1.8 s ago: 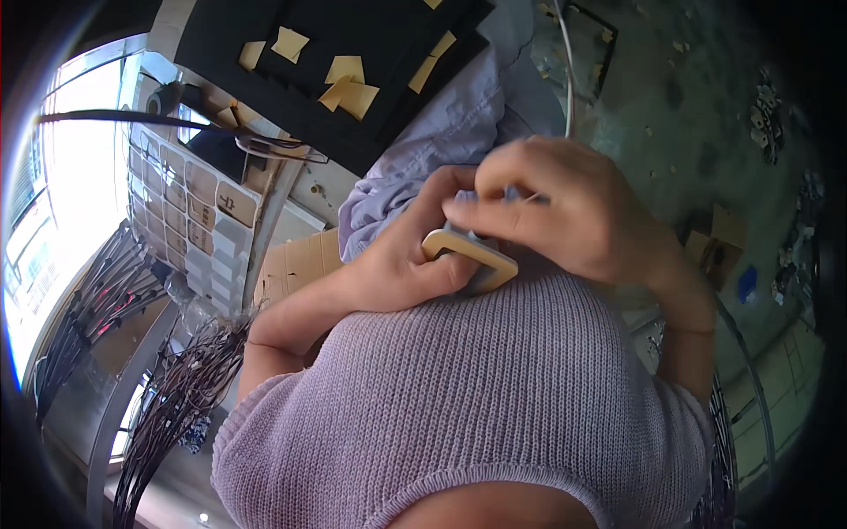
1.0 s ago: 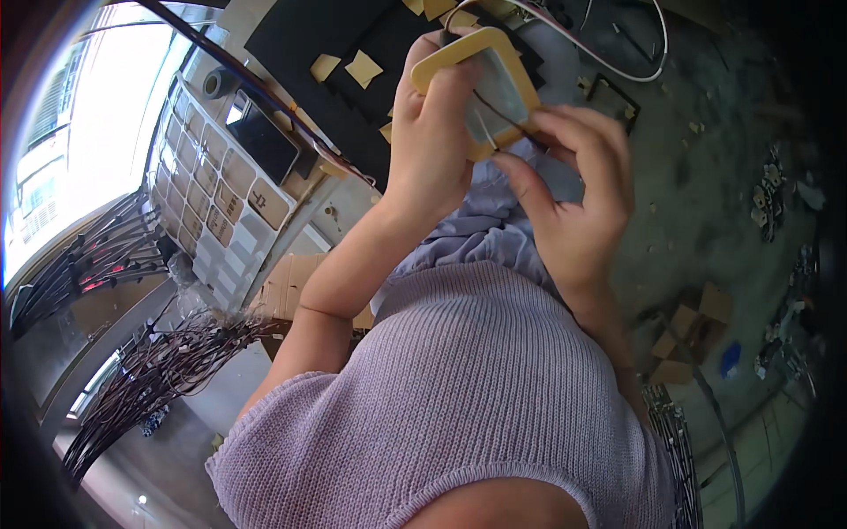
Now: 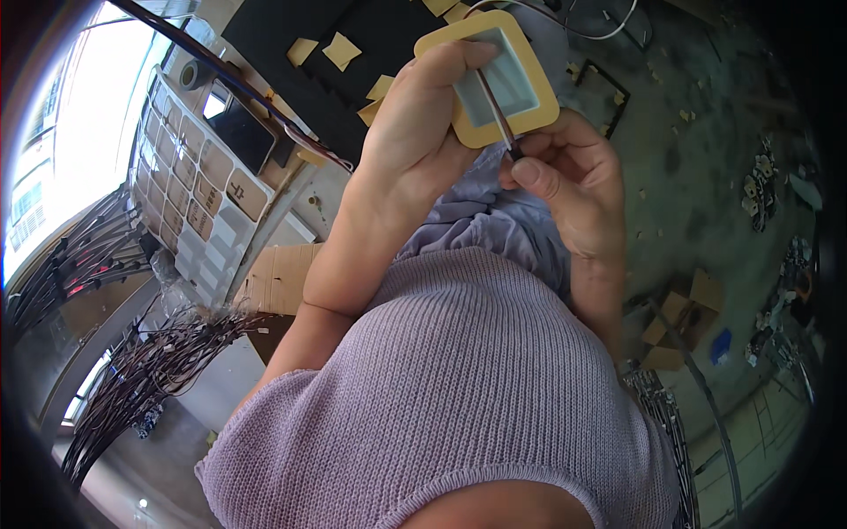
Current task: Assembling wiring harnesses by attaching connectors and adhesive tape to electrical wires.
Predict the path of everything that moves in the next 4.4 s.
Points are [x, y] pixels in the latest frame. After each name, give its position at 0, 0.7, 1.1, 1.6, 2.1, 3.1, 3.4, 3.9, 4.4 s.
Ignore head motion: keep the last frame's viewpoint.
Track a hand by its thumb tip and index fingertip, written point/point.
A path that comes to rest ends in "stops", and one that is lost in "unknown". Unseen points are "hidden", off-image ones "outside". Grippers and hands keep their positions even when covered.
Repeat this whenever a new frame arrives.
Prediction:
gray square cover with yellow rim: [488, 79] [448, 214] [446, 247] hidden hidden hidden hidden hidden hidden
gray square cover with yellow rim: hidden hidden hidden [217, 244] [217, 244] [237, 224] [173, 284] [318, 184] [379, 149]
wiring harness with black connector: [496, 112] [545, 173] [426, 135] [266, 279] hidden hidden hidden hidden hidden
wiring harness with black connector: hidden hidden hidden outside [586, 122] [330, 137] [352, 135] [416, 130] [443, 126]
left hand: [480, 45]/[500, 41] [453, 246]/[479, 171] [419, 227]/[459, 182] [121, 336]/[108, 331] [437, 197]/[458, 200] [243, 206]/[229, 215] [174, 293]/[168, 275] [385, 221]/[332, 134] [443, 186]/[384, 117]
right hand: [524, 167]/[523, 131] [714, 163]/[638, 85] [455, 314]/[460, 288] outside unknown

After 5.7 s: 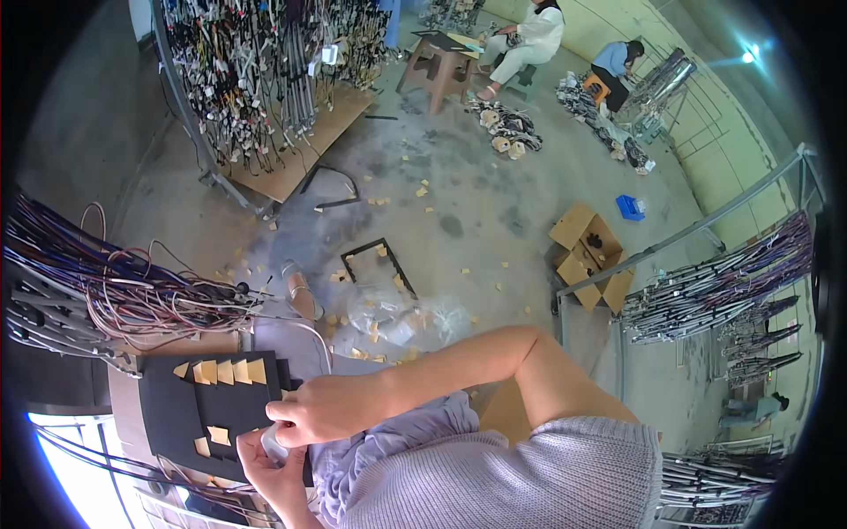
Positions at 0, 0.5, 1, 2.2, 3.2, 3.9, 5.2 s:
gray square cover with yellow rim: [274, 443] [288, 436] [282, 417] [297, 408] hidden [284, 384] hidden
wiring harness with black connector: [318, 344] [312, 341] [313, 325] [315, 317] [283, 364] [306, 357] [312, 377]
left hand: [307, 440]/[271, 432] [300, 428]/[279, 423] [297, 420]/[271, 411] [287, 419]/[280, 408] [279, 377]/[273, 366] [291, 373]/[290, 353] [233, 382]/[312, 322]
right hand: [308, 435]/[300, 424] [303, 422]/[303, 413] [296, 403]/[298, 394] [298, 394]/[293, 384] [298, 365]/[304, 360] [315, 348]/[323, 344] [321, 370]/[323, 364]

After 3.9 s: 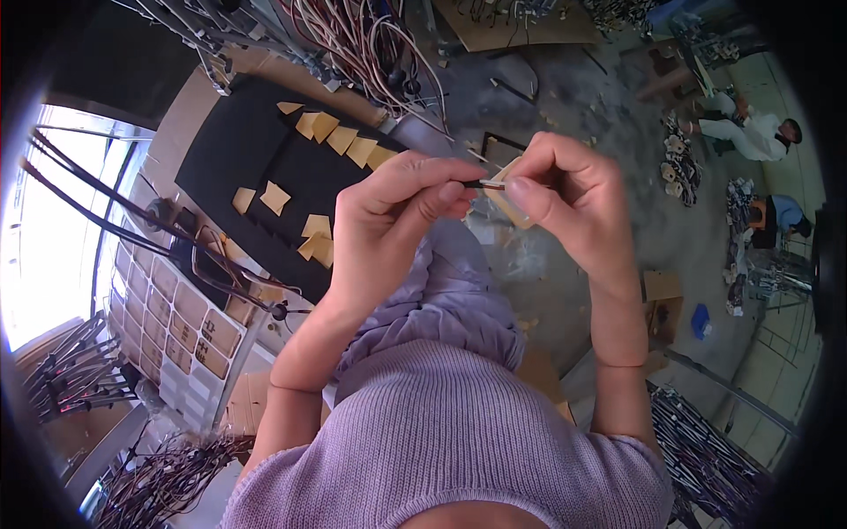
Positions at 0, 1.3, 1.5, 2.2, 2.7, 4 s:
gray square cover with yellow rim: [513, 193] hidden hidden [554, 146] hidden hidden
wiring harness with black connector: [490, 185] [490, 210] [484, 212] [494, 181] [457, 200] [364, 221]
left hand: [457, 187]/[474, 167] [373, 146]/[528, 160] [365, 144]/[532, 174] [434, 198]/[508, 170] [398, 210]/[463, 189] [336, 238]/[332, 230]
right hand: [511, 185]/[517, 188] [508, 210]/[520, 207] [504, 210]/[518, 207] [549, 175]/[543, 158] [502, 196]/[509, 188] [214, 197]/[214, 194]

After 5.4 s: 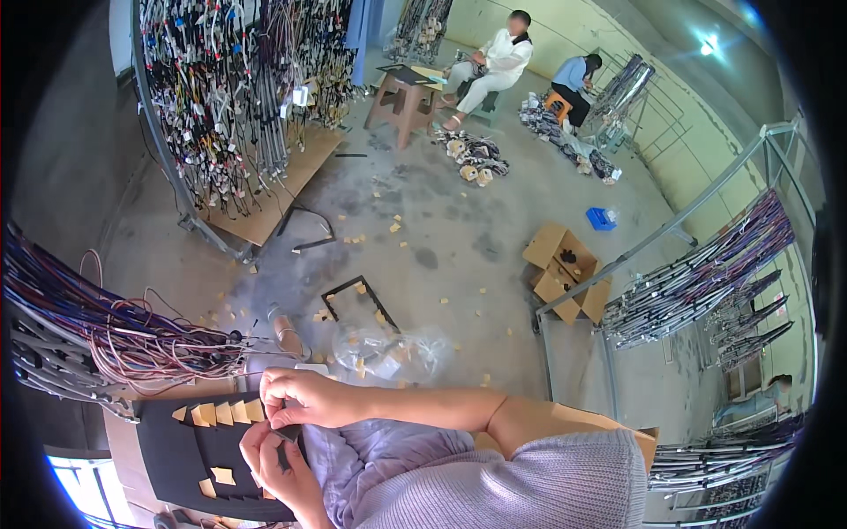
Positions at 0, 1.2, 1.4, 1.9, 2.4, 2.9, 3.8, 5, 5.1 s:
gray square cover with yellow rim: hidden [290, 331] [300, 353] [299, 352] [348, 394] hidden hidden [393, 507] [390, 505]
wiring harness with black connector: [271, 357] [316, 344] [308, 378] [307, 379] [339, 369] [336, 368] [268, 406] [346, 422] [342, 422]
black foam tape piece: [287, 431] [342, 328] [327, 365] [325, 359] [319, 384] [319, 378] hidden [382, 492] [377, 490]
left hand: [290, 441]/[283, 438] [311, 373]/[315, 368] [318, 374]/[321, 370] [326, 374]/[325, 371] [318, 397]/[303, 388] [325, 392]/[305, 375] [339, 451]/[340, 424] [400, 510]/[396, 485] [399, 510]/[397, 484]
right hand: [277, 427]/[280, 416] [344, 323]/[334, 305] [330, 363]/[319, 346] [324, 363]/[313, 327] [325, 386]/[317, 369] [333, 387]/[312, 369] [335, 476]/[300, 457] [380, 478]/[376, 473] [377, 477]/[373, 472]

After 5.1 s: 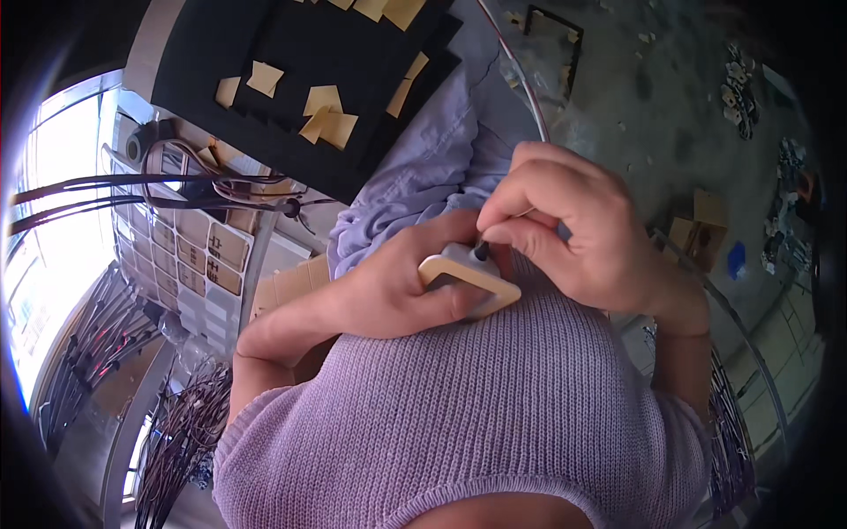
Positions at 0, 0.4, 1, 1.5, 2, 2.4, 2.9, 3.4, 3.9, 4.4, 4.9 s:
gray square cover with yellow rim: [470, 279] [474, 243] [474, 52] [497, 65] [512, 36] [466, 242] hidden hidden hidden hidden hidden
gray square cover with yellow rim: hidden hidden hidden hidden hidden hidden hidden hidden hidden [202, 330] [188, 309]
wiring harness with black connector: [540, 126] [539, 166] [479, 81] [501, 100] [518, 75] [593, 167] [324, 212] [274, 289] hidden hidden hidden
wiring harness with black connector: hidden hidden hidden hidden hidden hidden hidden outside [539, 32] [461, 138] [359, 166]
black foam tape piece: [482, 250] [485, 204] outside outside hidden hidden hidden hidden hidden hidden hidden
left hand: [478, 300]/[504, 260] [485, 261]/[504, 207] [454, 32]/outside [486, 16]/outside outside [453, 268]/[498, 229] [352, 244]/[399, 220] [144, 457]/[113, 428] [381, 157]/[409, 177] [392, 256]/[383, 246] [205, 276]/[197, 283]
right hand: [508, 237]/[516, 229] [516, 182]/[521, 162] [488, 141]/[518, 116] [525, 167]/[520, 135] [534, 157]/[528, 115] [708, 91]/[612, 31] [469, 304]/[470, 266] outside unknown

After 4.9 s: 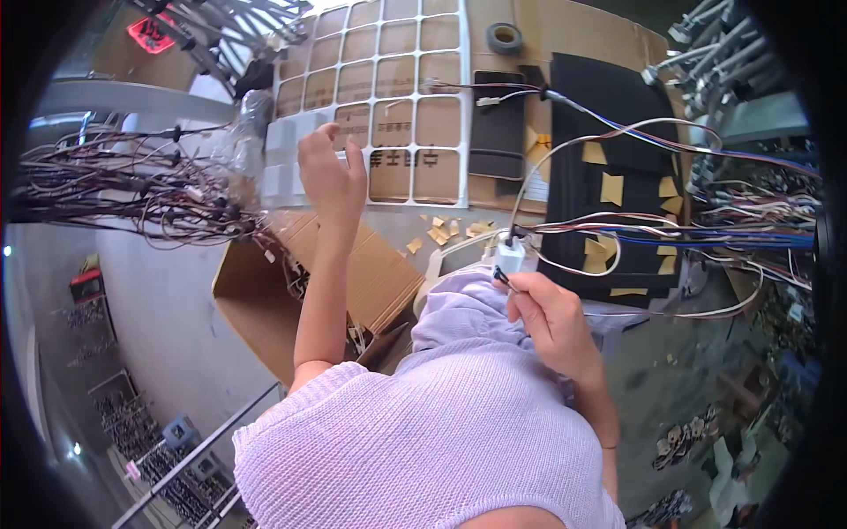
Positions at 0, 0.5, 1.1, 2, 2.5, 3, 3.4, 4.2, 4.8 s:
gray square cover with yellow rim: [315, 130] hidden hidden [673, 348] [670, 343] [668, 339] [664, 350] [670, 371] [660, 350]
wiring harness with black connector: [622, 313] [475, 207] [571, 230] [685, 393] [683, 389] [685, 387] [689, 381] [703, 379] [678, 368]
left hand: [360, 139]/[344, 130] [271, 158]/[273, 149] [443, 150]/[437, 114] [636, 343]/[664, 302] [630, 332]/[661, 306] [632, 333]/[656, 306] [627, 341]/[654, 327] [639, 325]/[654, 321] [628, 334]/[643, 332]
right hand: [520, 296]/[509, 284] [379, 200]/[377, 180] [395, 225]/[385, 196] [662, 357]/[674, 355] [657, 351]/[666, 352] [655, 351]/[663, 356] [650, 358]/[659, 358] [657, 355]/[668, 353] [618, 351]/[663, 316]

